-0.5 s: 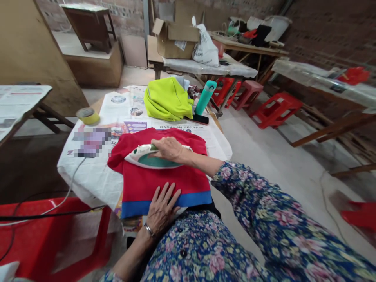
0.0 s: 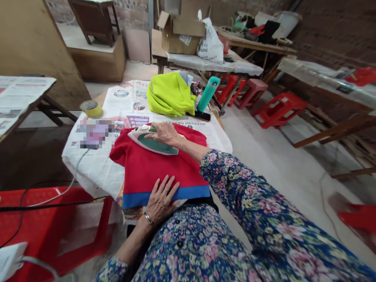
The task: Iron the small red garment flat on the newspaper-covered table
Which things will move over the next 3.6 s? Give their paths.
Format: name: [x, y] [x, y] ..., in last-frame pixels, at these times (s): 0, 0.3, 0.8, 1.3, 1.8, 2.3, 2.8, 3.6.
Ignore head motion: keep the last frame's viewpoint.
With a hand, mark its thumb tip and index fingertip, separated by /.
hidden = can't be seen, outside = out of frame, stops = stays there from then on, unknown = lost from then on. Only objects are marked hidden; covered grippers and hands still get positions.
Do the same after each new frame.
green and white iron: [154, 140] [155, 161] [176, 183] [189, 163] [188, 161] [210, 175] [207, 174] [208, 173]
small red garment with blue trim: [162, 166] [162, 166] [162, 166] [162, 166] [162, 166] [162, 166] [162, 146] [166, 142]
left hand: [177, 199]/[179, 184] [152, 197]/[148, 191] [157, 136]/[149, 128] [146, 123]/[145, 125] [170, 141]/[170, 132] [183, 144]/[179, 134] [196, 133]/[198, 133] [212, 124]/[208, 119]
right hand: [145, 136]/[151, 131] [146, 161]/[150, 152] [170, 182]/[168, 175] [182, 176]/[186, 168] [176, 173]/[183, 165] [198, 181]/[204, 174] [194, 181]/[201, 176] [194, 180]/[199, 173]

